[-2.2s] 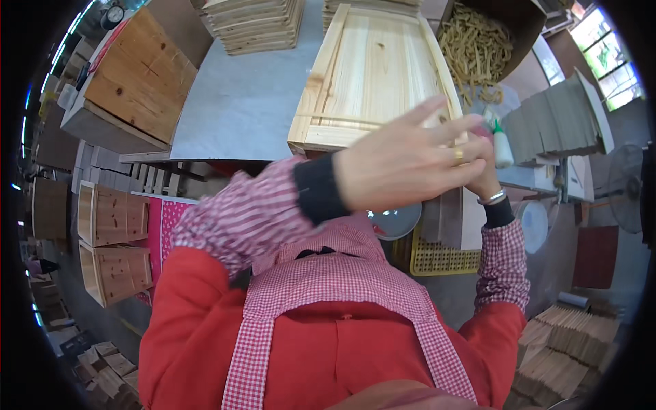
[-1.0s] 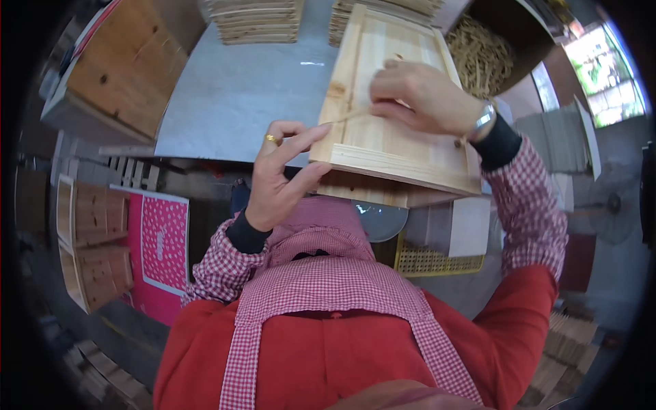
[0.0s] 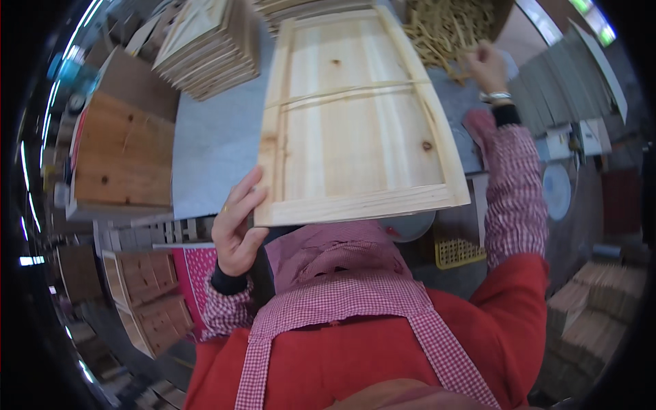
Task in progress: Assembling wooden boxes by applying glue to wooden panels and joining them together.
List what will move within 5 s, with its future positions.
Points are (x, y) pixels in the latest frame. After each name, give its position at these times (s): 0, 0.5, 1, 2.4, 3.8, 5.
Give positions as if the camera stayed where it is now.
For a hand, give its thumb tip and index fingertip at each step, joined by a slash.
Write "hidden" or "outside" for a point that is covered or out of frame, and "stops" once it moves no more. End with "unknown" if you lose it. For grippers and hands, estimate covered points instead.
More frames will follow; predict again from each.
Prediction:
tapered wooden box: (354, 123) (309, 176) (309, 176) (357, 117) (294, 73) (302, 132)
tan rubber band: (346, 91) (346, 91) (346, 91) (346, 91) (346, 91) (314, 144)
tan rubber band: (466, 59) (337, 294) (334, 207) (324, 167) stops
left hand: (267, 230)/(251, 188) (336, 296)/(326, 267) (260, 239)/(242, 234) (292, 50)/(306, 64) (221, 85)/(226, 83) (386, 19)/(379, 10)
right hand: (466, 55)/(472, 59) (358, 285)/(359, 278) (496, 195)/(502, 201) (418, 46)/(414, 57) (372, 82)/(403, 35) (379, 97)/(382, 104)

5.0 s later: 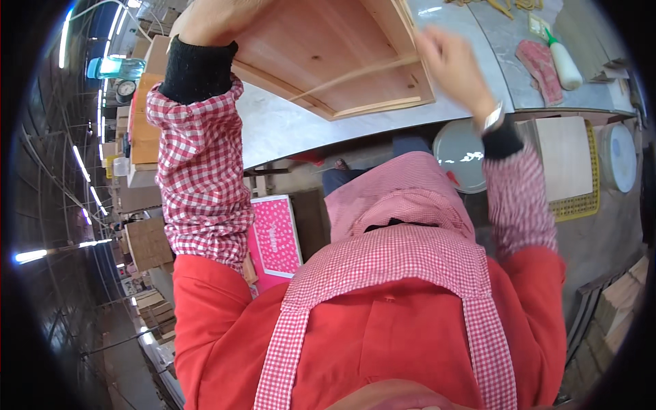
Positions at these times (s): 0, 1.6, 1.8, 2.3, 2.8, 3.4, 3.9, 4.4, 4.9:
tapered wooden box: (333, 51) hidden (280, 68) (299, 11) outside outside outside outside (278, 13)
tan rubber band: (359, 73) (327, 91) (327, 91) (327, 91) hidden hidden hidden hidden hidden
right hand: (422, 23)/(428, 33) (493, 0)/outside outside outside outside outside outside outside outside

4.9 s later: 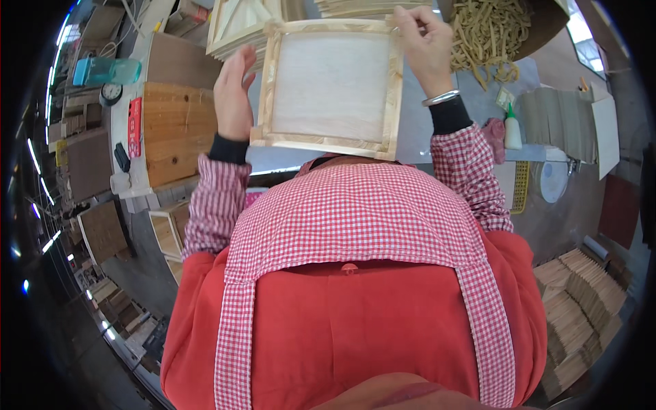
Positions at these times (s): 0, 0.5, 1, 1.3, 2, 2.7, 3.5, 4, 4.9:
tan rubber band: hidden hidden (482, 70) (499, 9) (329, 11) (343, 129) (430, 97) (365, 127) (365, 127)
left hand: (233, 60)/(251, 53) (247, 28)/(273, 27) (258, 34)/(273, 32) (302, 30)/outside (257, 48)/(243, 52) (270, 151)/(251, 146) (375, 148)/(367, 115) (378, 138)/(366, 113) (369, 142)/(360, 114)
right hand: (399, 14)/(402, 21) (408, 24)/(409, 22) (480, 82)/(483, 86) (470, 25)/(473, 29) (420, 30)/(450, 35) (426, 153)/(454, 149) (433, 99)/(439, 90) (363, 133)/(367, 122) (479, 138)/(486, 129)

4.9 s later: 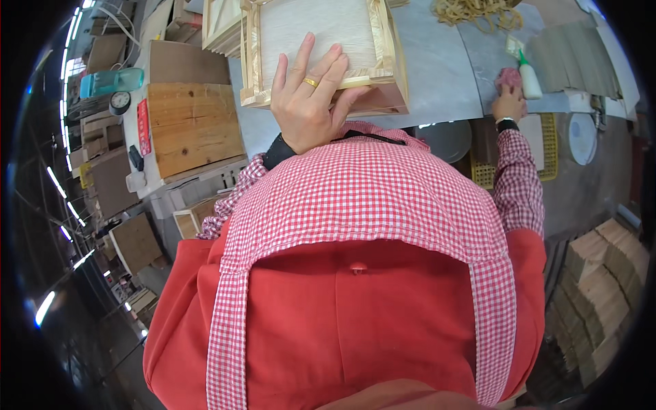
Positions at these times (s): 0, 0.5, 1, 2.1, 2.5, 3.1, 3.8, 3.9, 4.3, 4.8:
tapered wooden box: (323, 46) (316, 47) (343, 42) (343, 42) (343, 42) (315, 62) (274, 89) (290, 86) (318, 70) (292, 67)
tan rubber band: hidden hidden hidden (285, 127) (316, 87) (345, 102) (333, 106) stops
pink cloth rag: (508, 82) (394, 80) (316, 127) (365, 133) (548, 69) (373, 65) (490, 81) (490, 81) (490, 81) (491, 70)
left hand: (364, 89)/(347, 60) (361, 84)/(347, 59) (317, 153)/(315, 127) (269, 121)/(285, 113) (308, 69)/(318, 70) (296, 80)/(310, 84) (249, 84)/(250, 45) (279, 90)/(271, 56) (305, 115)/(292, 110) (268, 63)/(256, 80)
right hand: (500, 95)/(505, 85) (428, 94)/(438, 83) (333, 147)/(338, 135) (333, 141)/(321, 103) (527, 60)/(542, 46) (329, 84)/(322, 66) (440, 103)/(444, 91) (427, 99)/(430, 86) (401, 55)/(401, 39) (484, 70)/(488, 63)

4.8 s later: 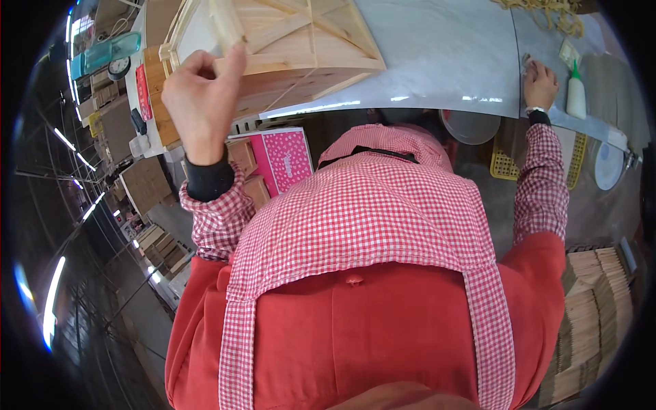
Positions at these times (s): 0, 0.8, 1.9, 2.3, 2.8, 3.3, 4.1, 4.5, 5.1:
tapered wooden box: (272, 51) (250, 65) (249, 77) (238, 85) (237, 90) (228, 115) (240, 92) (230, 83) (240, 61)
pink cloth rag: (533, 70) (377, 34) hidden hidden (542, 74) stops
left hand: (233, 52)/(218, 77) (183, 97)/(186, 119) (223, 54)/(236, 43) (202, 49)/(213, 41) (229, 76)/(242, 74) (194, 30)/(226, 19) (222, 48)/(246, 36) (220, 70)/(245, 51) (225, 114)/(236, 90)
right hand: (525, 66)/(530, 59) (374, 28)/(381, 32) outside outside outside (373, 24)/(370, 28) outside outside (344, 37)/(345, 30)

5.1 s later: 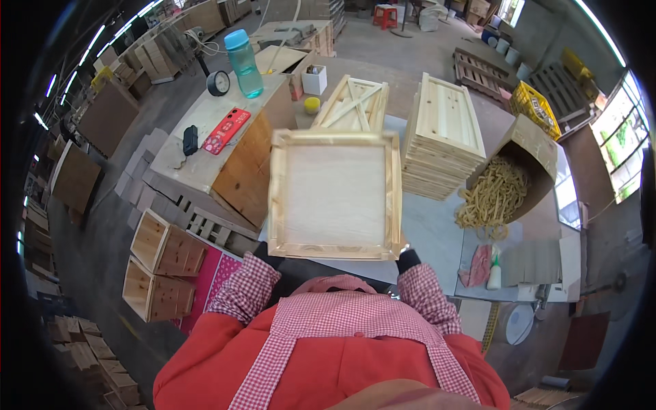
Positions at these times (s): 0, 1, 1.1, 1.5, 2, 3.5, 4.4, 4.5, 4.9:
tapered wooden box: (335, 195) (358, 185) (361, 192) (357, 191) (348, 188) (366, 196) (348, 199) (327, 204) (327, 211)
tan rubber band: (333, 251) hidden hidden hidden hidden hidden hidden hidden (333, 215)
left hand: (293, 216)/(306, 208) (299, 176)/(318, 170) (304, 182)/(320, 178) (401, 159)/(392, 132) (404, 157)/(395, 137) (312, 150)/(314, 146) (330, 176)/(337, 178) (335, 196)/(344, 203) (325, 218)/(330, 226)
right hand: (375, 219)/(376, 215) (414, 216)/(407, 208) (418, 213)/(411, 204) (414, 168)/(405, 171) (409, 146)/(404, 152) (423, 228)/(428, 207) (351, 227)/(327, 214) (354, 230)/(331, 216) (356, 226)/(334, 213)

